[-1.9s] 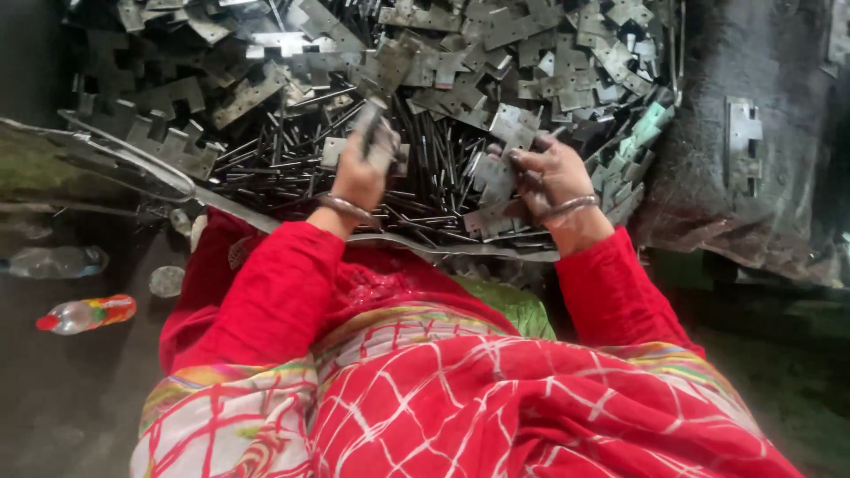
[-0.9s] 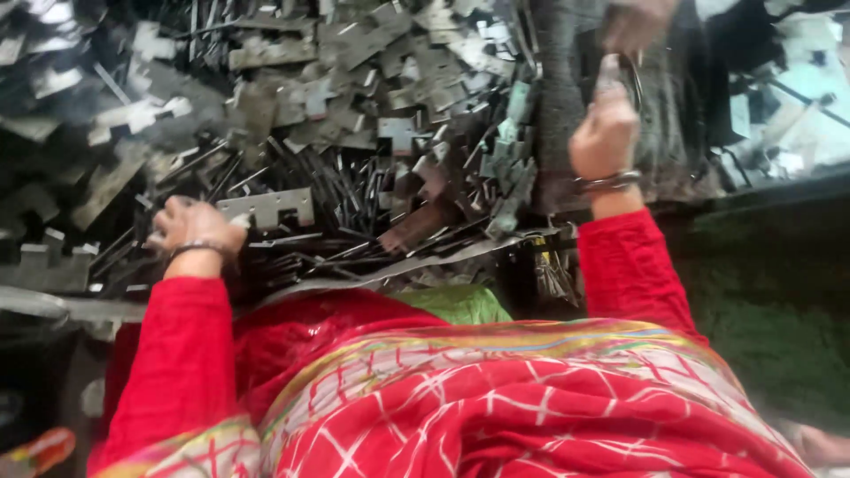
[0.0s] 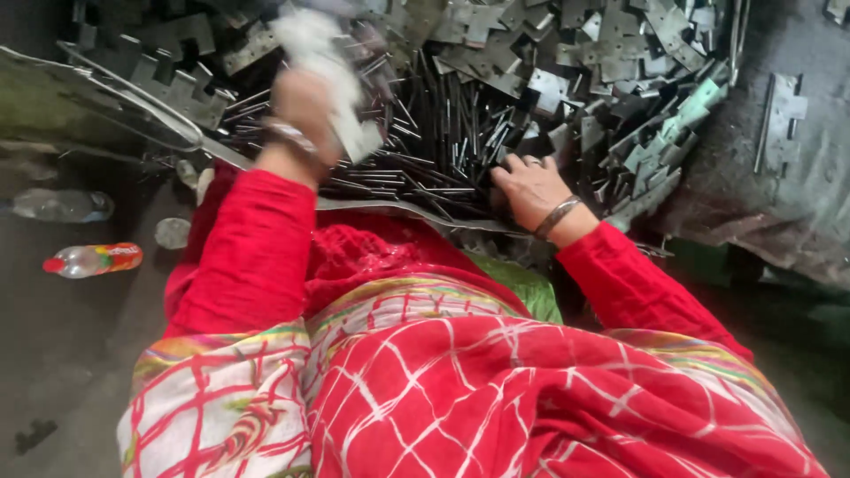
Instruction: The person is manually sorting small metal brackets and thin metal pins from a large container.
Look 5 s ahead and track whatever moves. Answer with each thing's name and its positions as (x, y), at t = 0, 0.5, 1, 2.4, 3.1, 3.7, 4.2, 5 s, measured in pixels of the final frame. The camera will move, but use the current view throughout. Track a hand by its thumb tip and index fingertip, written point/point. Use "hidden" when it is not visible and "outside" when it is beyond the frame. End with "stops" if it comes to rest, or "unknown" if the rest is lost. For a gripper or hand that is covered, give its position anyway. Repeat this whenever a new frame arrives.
steel hinge leaf: (332, 82) (447, 148) (416, 174) (816, 99) (809, 144) hidden hidden hidden
steel hinge leaf: hidden (527, 123) (521, 116) (824, 103) (822, 147) hidden hidden hidden
steel hinge leaf: hidden hidden hidden (410, 142) (330, 82) (413, 128) (412, 150) (849, 114)
steel hinge leaf: hidden hidden hidden hidden (477, 114) (523, 152) (451, 126) outside
left hand: (404, 109)/(406, 90) (429, 163)/(442, 146) (417, 139)/(436, 122) (411, 180)/(406, 150) (333, 103)/(344, 86) (430, 138)/(437, 129) (412, 121)/(435, 120) (246, 129)/(237, 100)
right hand: (516, 200)/(501, 180) (560, 115)/(571, 103) (517, 140)/(541, 64) (796, 136)/(810, 121) (468, 138)/(497, 86) (548, 157)/(555, 127) (481, 150)/(479, 89) (817, 154)/(836, 133)

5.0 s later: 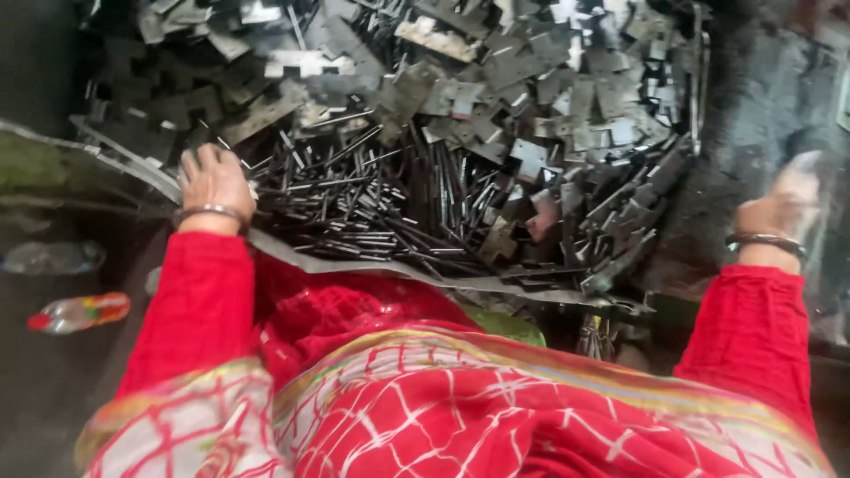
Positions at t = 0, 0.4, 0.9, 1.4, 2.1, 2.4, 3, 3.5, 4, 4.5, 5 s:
steel hinge leaf: (798, 162) (753, 181) (753, 181) hidden hidden hidden hidden hidden hidden hidden hidden
steel hinge leaf: (805, 165) (767, 183) (767, 183) hidden hidden hidden hidden hidden hidden hidden hidden
steel hinge leaf: hidden (357, 168) (229, 173) (331, 140) (310, 139) (351, 184) (770, 114) (726, 177) stops
steel hinge leaf: hidden hidden (394, 82) (457, 146) (499, 158) (374, 165) (777, 116) (740, 179) stops
steel hinge leaf: hidden hidden hidden hidden hidden hidden hidden (290, 108) (321, 142) (323, 170) (350, 186)
steel hinge leaf: hidden hidden hidden hidden hidden hidden hidden hidden (407, 85) (455, 128) (364, 182)
left hand: (239, 185)/(230, 159) (362, 202)/(347, 180) (277, 190)/(284, 157) (343, 127)/(343, 126) (341, 144)/(345, 142) (383, 169)/(403, 153) (292, 134)/(273, 101) (319, 119)/(300, 98) (311, 140)/(311, 124) (325, 163)/(326, 159) (349, 150)/(381, 141)
right hand: (777, 196)/(791, 177) (562, 121)/(553, 75) (432, 110)/(390, 84) (503, 155)/(486, 137) (530, 119)/(515, 119) (432, 167)/(431, 115) (736, 137)/(753, 100) (598, 82)/(588, 58) (439, 111)/(430, 96) (511, 128)/(493, 112) (428, 191)/(412, 159)

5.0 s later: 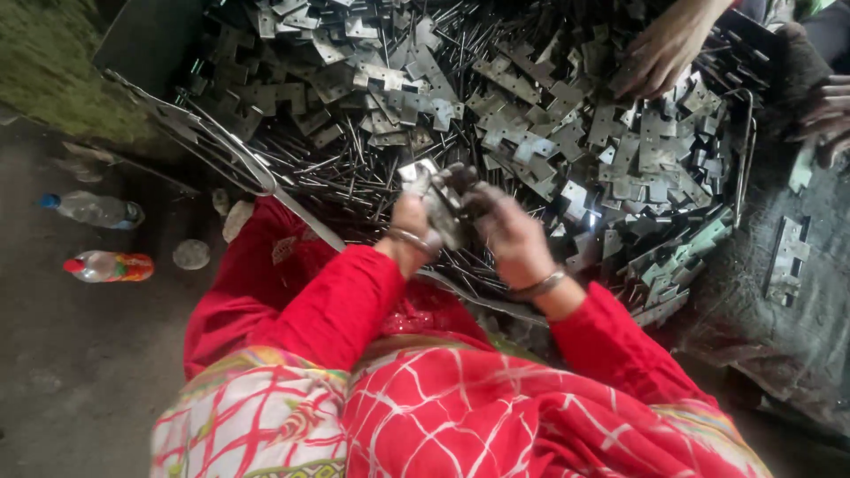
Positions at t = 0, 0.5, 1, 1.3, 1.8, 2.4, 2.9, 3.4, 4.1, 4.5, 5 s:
steel hinge leaf: (430, 199) (558, 201) (839, 223) outside (818, 258) (778, 273) (778, 273) hidden hidden hidden hidden
steel hinge leaf: (460, 197) (570, 202) outside outside (829, 262) (791, 276) (791, 276) hidden hidden hidden hidden
steel hinge leaf: hidden hidden hidden hidden (396, 169) (350, 135) (408, 203) (392, 159) (668, 198) (842, 272) (813, 254)
steel hinge leaf: hidden hidden hidden hidden hidden hidden (430, 107) (419, 152) (687, 199) (848, 277) (826, 258)
left hand: (425, 169)/(457, 166) (410, 159)/(394, 115) (390, 143)/(384, 144) (397, 203)/(425, 176) (349, 153)/(350, 144) (369, 148)/(374, 134) (421, 208)/(424, 200) (400, 145)/(422, 136) (406, 145)/(404, 120) (397, 153)/(381, 125) (380, 179)/(377, 162)
right hand: (494, 219)/(486, 188) (579, 233)/(567, 193) (779, 256)/(801, 237) (784, 277)/(807, 254) (767, 280)/(803, 238) (509, 143)/(505, 117) (442, 126)/(438, 117) (439, 187)/(430, 166) (683, 228)/(681, 190) (803, 284)/(829, 268) (655, 181)/(642, 144)

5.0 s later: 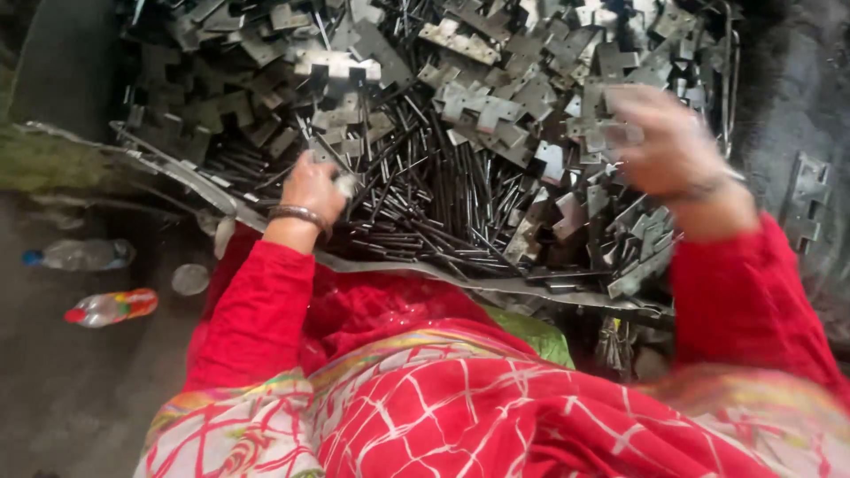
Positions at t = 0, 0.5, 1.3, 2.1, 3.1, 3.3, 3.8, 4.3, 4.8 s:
steel hinge leaf: (327, 154) (297, 202) (325, 179) (273, 189) (448, 203) (614, 136) (700, 92) (723, 177) (723, 177)
steel hinge leaf: hidden (362, 144) (361, 146) (450, 108) (464, 210) (635, 135) (707, 93) (735, 181) (735, 181)
steel hinge leaf: hidden hidden hidden hidden hidden hidden hidden (220, 190) (279, 145)
steel hinge leaf: hidden hidden hidden hidden hidden hidden hidden (310, 125) (349, 129)
left hand: (340, 188)/(333, 171) (304, 194)/(294, 156) (333, 180)/(328, 183) (277, 186)/(290, 182) (441, 187)/(463, 192) (433, 184)/(420, 152) (373, 184)/(356, 151) (232, 187)/(226, 169) (289, 155)/(279, 137)
right hand: (620, 144)/(601, 104) (381, 127)/(400, 115) (380, 134)/(382, 111) (467, 113)/(470, 93) (472, 251)/(456, 201) (633, 168)/(625, 156) (695, 131)/(717, 107) (338, 147)/(300, 143) (405, 165)/(373, 159)

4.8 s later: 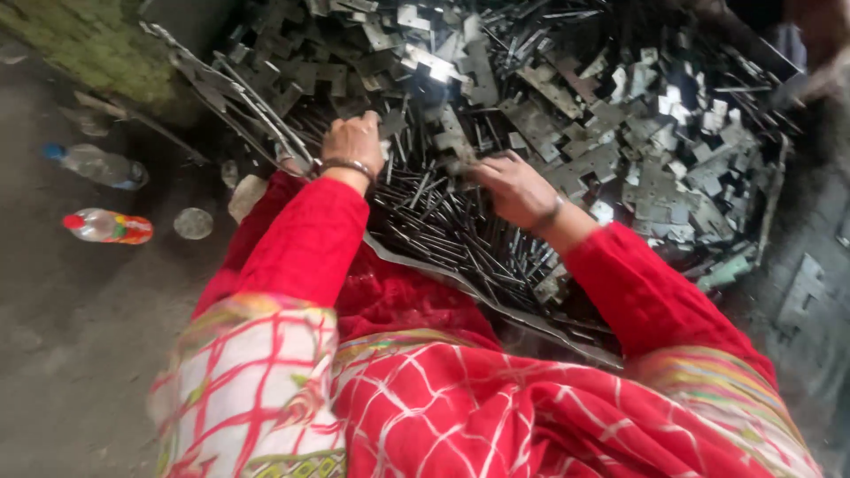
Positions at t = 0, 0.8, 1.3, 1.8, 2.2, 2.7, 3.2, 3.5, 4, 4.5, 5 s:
steel hinge leaf: (372, 133) (478, 212) (749, 204) (790, 269) stops
steel hinge leaf: (454, 139) (525, 195) (765, 207) (804, 273) stops
steel hinge leaf: hidden hidden hidden hidden (446, 85) (468, 112) (450, 156) (447, 161) (469, 188) (473, 232) (605, 209)
steel hinge leaf: hidden hidden hidden hidden (680, 144) (705, 217) (639, 195) (594, 205) (568, 186) (484, 229) (622, 210)
left hand: (378, 144)/(373, 125) (490, 189)/(509, 172) (479, 155)/(476, 122) (464, 133)/(479, 112) (456, 96)/(451, 89) (472, 120)/(467, 101) (449, 150)/(445, 138) (442, 161)/(446, 155) (490, 185)/(497, 152) (465, 191)/(497, 204) (388, 137)/(378, 123)
right hand: (492, 187)/(465, 173) (542, 233)/(543, 200) (749, 240)/(759, 220) (713, 203)/(734, 177) (645, 196)/(644, 161) (774, 217)/(743, 213) (657, 228)/(671, 206) (608, 239)/(620, 202) (575, 221)/(587, 181) (479, 238)/(473, 198) (609, 249)/(611, 206)

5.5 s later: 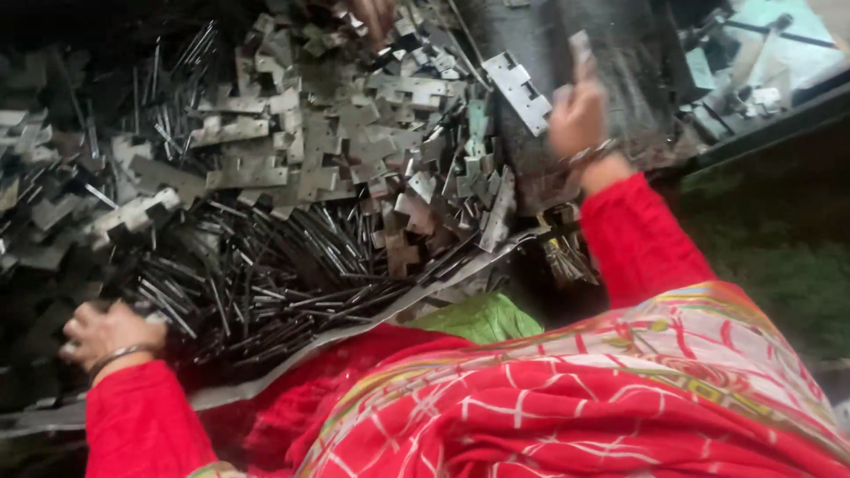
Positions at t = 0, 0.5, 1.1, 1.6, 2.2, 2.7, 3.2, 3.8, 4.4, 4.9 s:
steel hinge leaf: (579, 60) (558, 93) (558, 93) (558, 93) hidden hidden hidden hidden hidden hidden
steel hinge leaf: (584, 60) (568, 90) (568, 90) (568, 90) hidden hidden hidden hidden hidden hidden
steel hinge leaf: hidden (205, 289) (233, 297) (196, 282) (237, 308) (254, 267) (473, 104) (511, 113) (554, 123) (554, 123)
steel hinge leaf: hidden hidden hidden (338, 151) (233, 281) (259, 256) (479, 102) (520, 110) (565, 118) (565, 118)
long thin metal rods: hidden hidden hidden hidden hidden hidden hidden hidden (92, 366) (227, 260)
left hand: (155, 320)/(121, 315) (160, 299)/(175, 289) (237, 299)/(236, 292) (212, 293)/(202, 279) (219, 275)/(252, 252) (270, 259)/(276, 242) (173, 303)/(142, 293) (99, 374)/(114, 361) (92, 372)/(90, 369) (283, 351)/(276, 335)
right hand: (567, 86)/(582, 29) (510, 113)/(530, 88) (464, 78)/(462, 69) (373, 155)/(375, 133) (306, 259)/(280, 275) (314, 253)/(282, 216) (497, 135)/(497, 89) (520, 121)/(516, 100) (434, 202)/(411, 183) (247, 326)/(225, 266)

